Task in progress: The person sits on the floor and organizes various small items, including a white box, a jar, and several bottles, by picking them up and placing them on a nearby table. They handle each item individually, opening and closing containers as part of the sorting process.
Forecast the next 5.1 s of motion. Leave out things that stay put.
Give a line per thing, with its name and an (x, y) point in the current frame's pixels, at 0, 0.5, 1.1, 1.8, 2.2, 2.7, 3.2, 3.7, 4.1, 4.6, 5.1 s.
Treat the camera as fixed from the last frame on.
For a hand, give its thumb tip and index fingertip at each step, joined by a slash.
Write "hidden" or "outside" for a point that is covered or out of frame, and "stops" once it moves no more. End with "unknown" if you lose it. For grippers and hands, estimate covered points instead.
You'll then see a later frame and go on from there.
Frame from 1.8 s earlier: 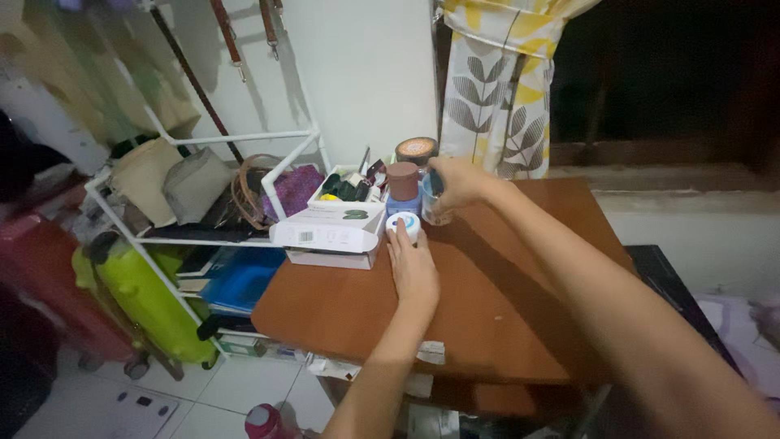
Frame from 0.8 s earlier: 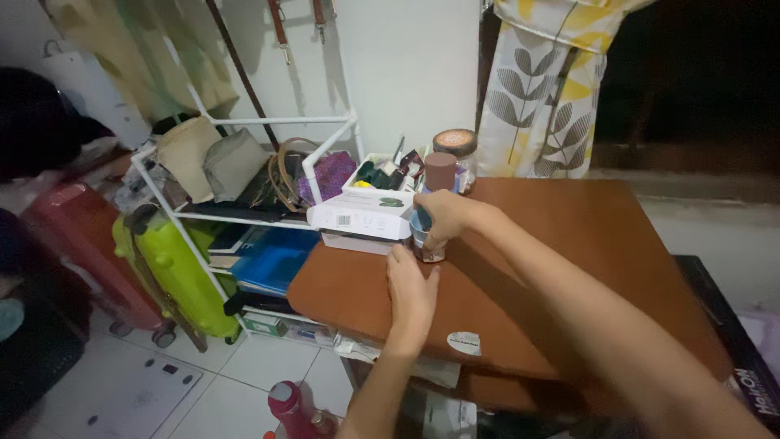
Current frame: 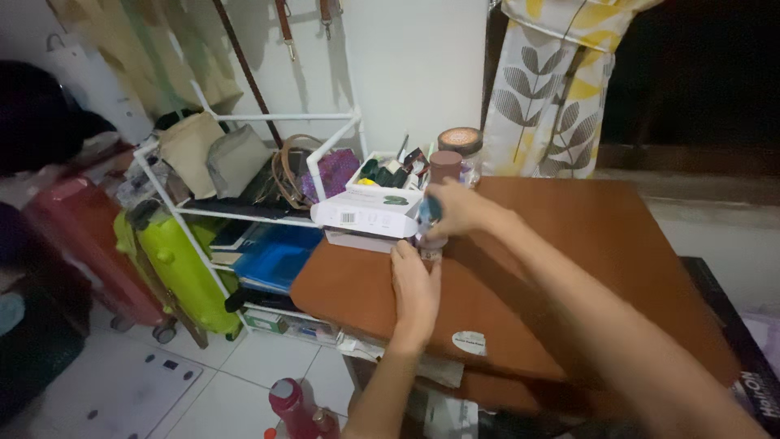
small blue bowl: (431, 211) (467, 240) (464, 240) (452, 256) (452, 256) hidden hidden hidden hidden hidden hidden
small white-lidded jar: (431, 245) (433, 241) (428, 239) (391, 292) hidden hidden hidden hidden hidden hidden hidden
clear perfume bottle with black cap: hidden hidden hidden outside outside (372, 438) outside outside outside outside outside
left hand: (437, 258)/(412, 244) (436, 263)/(414, 250) (422, 258)/(410, 243) outside outside outside outside outside outside outside outside
right hand: (429, 240)/(431, 199) (463, 268)/(466, 224) (454, 271)/(459, 217) outside outside outside/(380, 428) outside outside outside outside outside

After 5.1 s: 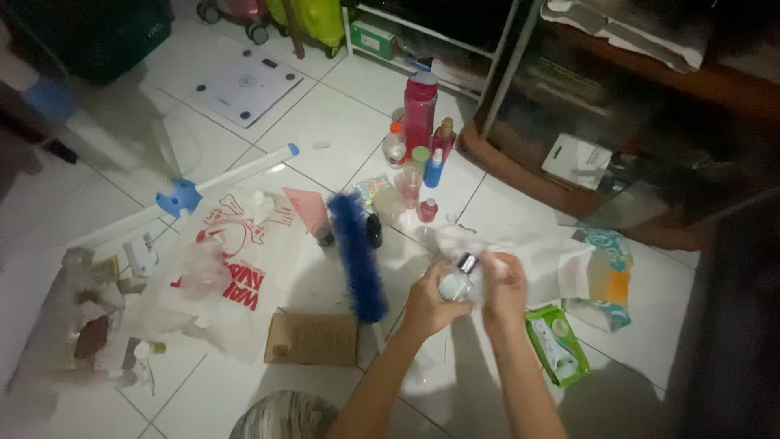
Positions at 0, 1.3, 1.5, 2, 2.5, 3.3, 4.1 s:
clear perfume bottle with black cap: (457, 282) (392, 267) (387, 270) (393, 278) (370, 266) (345, 242) (636, 177)
white wet wipe: (478, 259) (441, 308) (441, 308) (426, 261) (472, 285) hidden hidden
small pink spray bottle: (428, 210) (431, 270) (420, 263) (421, 297) (404, 256) (387, 222) (641, 128)
tall clear pale pink bottle: (409, 185) (409, 185) (409, 185) (409, 185) (409, 185) (438, 182) outside
left hand: (469, 305)/(447, 260) (411, 265)/(419, 263) (405, 264)/(405, 261) (429, 290)/(431, 290) (387, 264)/(393, 261) (357, 227)/(374, 218) (663, 119)/(679, 107)
right hand: (485, 265)/(489, 263) (443, 276)/(436, 251) (453, 308)/(450, 284) (436, 287)/(437, 261) (468, 282)/(468, 272) (423, 184)/(438, 176) outside

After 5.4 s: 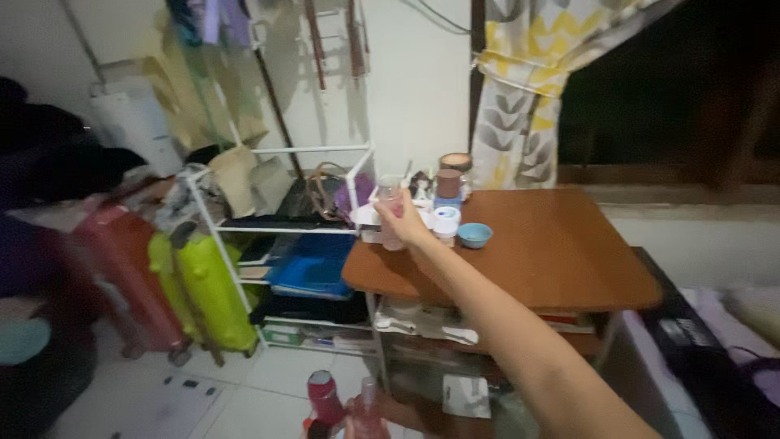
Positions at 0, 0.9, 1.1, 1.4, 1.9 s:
clear perfume bottle with black cap: (322, 432) (340, 421) (338, 420) (343, 375) (336, 292)
small pink spray bottle: (368, 415) (379, 396) (378, 395) (369, 352) (358, 267)
tall clear pale pink bottle: (391, 213) (364, 228) stops
left hand: (364, 372)/(373, 361) (364, 375)/(372, 364) (360, 376)/(369, 365) (351, 360)/(359, 346) (344, 271)/(352, 266)
right hand: (378, 209)/(390, 199) (349, 230)/(365, 215) (348, 232)/(364, 218) (347, 233)/(364, 219) (370, 232)/(380, 225)

